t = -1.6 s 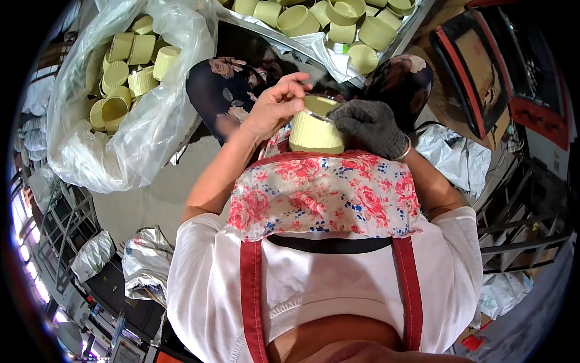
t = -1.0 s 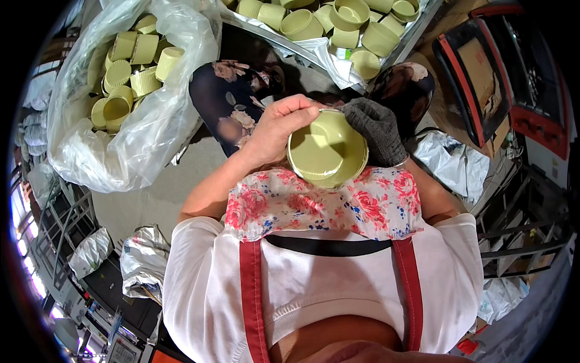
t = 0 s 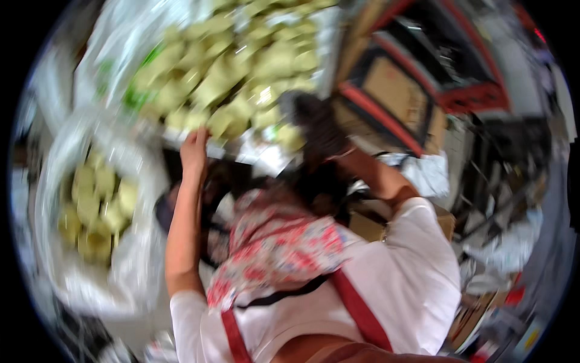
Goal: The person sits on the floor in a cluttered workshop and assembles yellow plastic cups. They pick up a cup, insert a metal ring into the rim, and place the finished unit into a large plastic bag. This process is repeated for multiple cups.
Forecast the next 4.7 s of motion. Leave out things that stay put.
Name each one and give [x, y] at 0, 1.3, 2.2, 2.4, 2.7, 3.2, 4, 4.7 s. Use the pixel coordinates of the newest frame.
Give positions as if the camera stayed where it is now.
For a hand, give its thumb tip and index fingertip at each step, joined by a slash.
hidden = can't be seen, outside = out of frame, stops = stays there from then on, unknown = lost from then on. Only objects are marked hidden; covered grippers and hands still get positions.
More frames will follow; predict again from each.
yellow ribbed plastic cup: hidden [197, 124] [198, 131] [196, 131] [203, 126] [269, 204] [267, 213] [267, 218]
shiny metal ring: hidden hidden hidden hidden hidden [270, 169] [263, 194] [262, 205]
shiny metal ring: hidden hidden hidden hidden hidden [272, 165] [276, 170] [290, 211]
left hand: [205, 128]/[207, 134] [197, 134]/[197, 132] [198, 141]/[199, 137] [196, 143]/[197, 140] [199, 140]/[200, 135] [259, 179]/[264, 175] [255, 198]/[254, 194] [253, 217]/[252, 214]
right hand: [290, 109]/[292, 98] [439, 51]/[442, 50] [445, 47]/[447, 51] [446, 48]/[449, 51] [443, 46]/[448, 47] [293, 189]/[292, 183] [277, 196]/[280, 188] [286, 183]/[280, 177]

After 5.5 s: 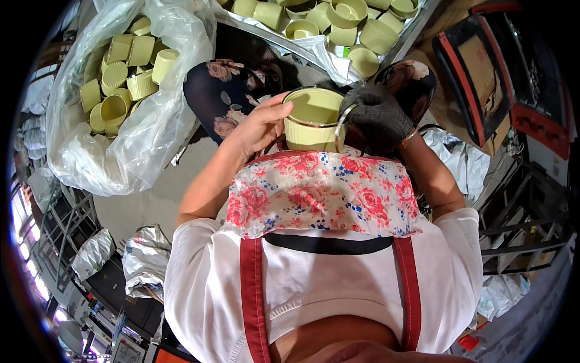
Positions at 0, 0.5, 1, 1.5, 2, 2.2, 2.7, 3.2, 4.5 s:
yellow ribbed plastic cup: [314, 119] [319, 139] [315, 144] [111, 76] [146, 43] stops
yellow ribbed plastic cup: [377, 35] [377, 35] [377, 35] [377, 35] [326, 30] [318, 94] [315, 124] [315, 125] [310, 131]
shiny metal ring: [314, 107] [318, 138] [314, 142] hidden hidden hidden hidden hidden hidden
shiny metal ring: [343, 128] [339, 138] [333, 142] [327, 106] [322, 75] [320, 65] [316, 104] [315, 103] [309, 130]
left hand: [291, 103]/[309, 95] [303, 101]/[305, 107] [301, 103]/[301, 107] [108, 104]/[103, 101] [271, 47]/[269, 30] [312, 80]/[317, 53] [297, 107]/[301, 101] [291, 102]/[295, 104] [286, 94]/[290, 102]
right hand: [347, 111]/[343, 106] [335, 104]/[330, 101] [323, 107]/[320, 101] outside [335, 28]/[337, 25] [338, 74]/[337, 68] [343, 102]/[342, 97] [341, 106]/[341, 111] [341, 111]/[339, 101]

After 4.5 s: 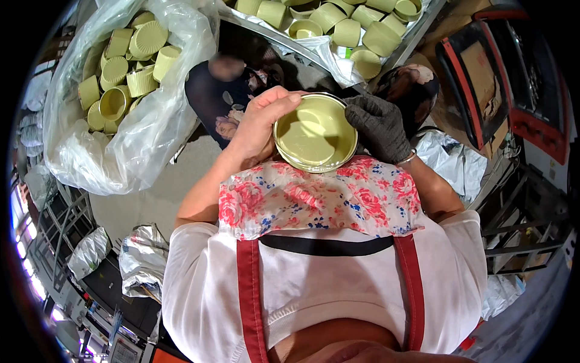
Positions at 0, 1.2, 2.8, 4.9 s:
yellow ribbed plastic cup: [315, 132] [313, 124] [198, 105] [113, 61]
shiny metal ring: [315, 132] [315, 108] [193, 95] hidden
left hand: [294, 95]/[297, 103] [289, 106]/[293, 110] [150, 106]/[157, 84] [344, 36]/[339, 40]
right hand: [347, 113]/[345, 103] [346, 125]/[344, 119] [316, 60]/[315, 65] [432, 62]/[431, 53]

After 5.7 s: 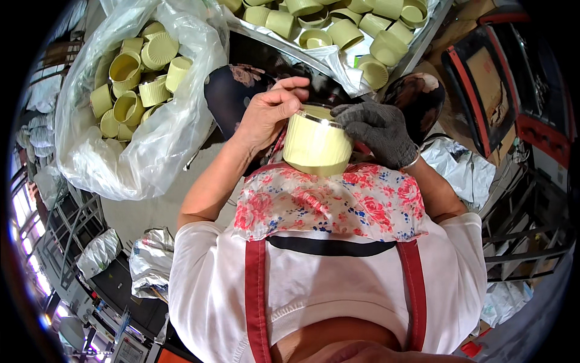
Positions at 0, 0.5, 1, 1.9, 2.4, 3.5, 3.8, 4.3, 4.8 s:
yellow ribbed plastic cup: [318, 141] [320, 144] [315, 160] [130, 109] stops
yellow ribbed plastic cup: hidden hidden hidden hidden [370, 48] [369, 99] [347, 126] [325, 135] [323, 138]
shiny metal ring: [321, 116] [319, 140] [310, 157] hidden hidden hidden hidden hidden hidden
bunch of metal rings: hidden hidden hidden hidden hidden [456, 62] [369, 89] [352, 97] [390, 60]
left hand: [294, 101]/[305, 98] [293, 102]/[308, 103] [286, 108]/[295, 93] [304, 52]/[309, 39] [347, 56]/[345, 51] [349, 73]/[336, 84] [345, 100]/[343, 77] [326, 121]/[322, 104] [315, 125]/[319, 119]
right hand: [348, 130]/[340, 118] [348, 117]/[343, 102] [327, 108]/[324, 104] [346, 40]/[342, 38] [518, 48]/[515, 44] [456, 83]/[453, 78] [376, 123]/[372, 114] [354, 121]/[352, 115] [374, 96]/[379, 91]

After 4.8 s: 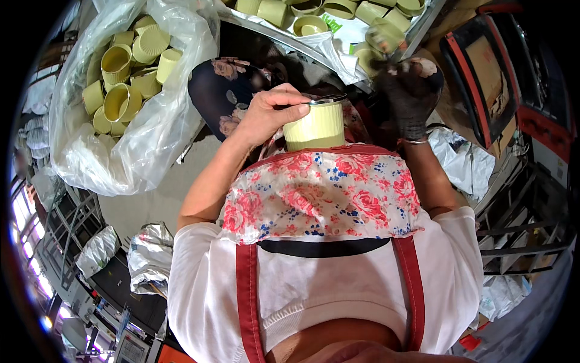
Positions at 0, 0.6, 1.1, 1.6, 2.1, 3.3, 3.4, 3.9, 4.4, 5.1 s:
yellow ribbed plastic cup: [314, 124] [313, 127] [307, 124] [299, 151] [101, 105] [127, 97] stops
yellow ribbed plastic cup: hidden hidden hidden hidden hidden [321, 13] [313, 16] [309, 117] [301, 129] [300, 125]
shiny metal ring: [319, 100] [315, 105] [308, 120] [301, 151] [92, 105] hidden hidden hidden hidden hidden
bunch of metal rings: [384, 44] [326, 89] [348, 88] [302, 102] hidden [339, 6] [338, 8] [335, 69] [342, 78] [345, 86]
left hand: [306, 111]/[311, 105] [297, 112]/[301, 106] [280, 103]/[295, 94] [279, 116]/[282, 118] [81, 159]/[78, 156] [189, 100]/[187, 108] [175, 86]/[173, 86] [305, 94]/[306, 74] [289, 110]/[292, 107] [279, 112]/[279, 106]
right hand: [368, 81]/[373, 76] [339, 108]/[341, 110] [342, 106]/[337, 98] [312, 121]/[311, 113] outside [330, 25]/[338, 20] [331, 34]/[336, 28] [332, 101]/[341, 99] [323, 112]/[315, 100] [331, 117]/[333, 113]

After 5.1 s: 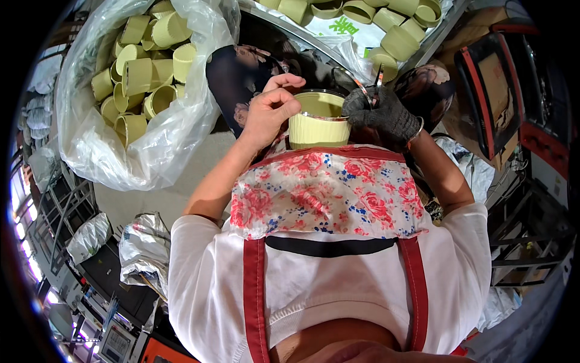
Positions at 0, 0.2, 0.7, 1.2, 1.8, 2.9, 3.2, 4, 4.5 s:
yellow ribbed plastic cup: [319, 121] [321, 111] [327, 123] [309, 110] [313, 112] [342, 129] [346, 132] [179, 101] [122, 100]
shiny metal ring: [320, 105] [321, 105] [326, 135] [319, 130] [320, 131] [336, 139] [337, 141] hidden hidden
bunch of metal rings: [367, 87] [379, 87] [357, 79] [331, 71] [331, 72] [365, 75] [350, 82] [377, 34] [393, 12]
left hand: [299, 105]/[299, 100] [299, 98]/[312, 89] [310, 100]/[321, 102] [302, 95]/[309, 103] [306, 91]/[307, 101] [326, 97]/[342, 92] [329, 102]/[340, 94] [127, 93]/[133, 82] [323, 40]/[323, 12]
right hand: [350, 116]/[352, 113] [353, 111]/[352, 104] [344, 104]/[343, 99] [328, 93]/[330, 94] [328, 93]/[330, 96] [352, 108]/[357, 103] [357, 106]/[352, 104] [366, 49]/[370, 50] [378, 45]/[382, 42]

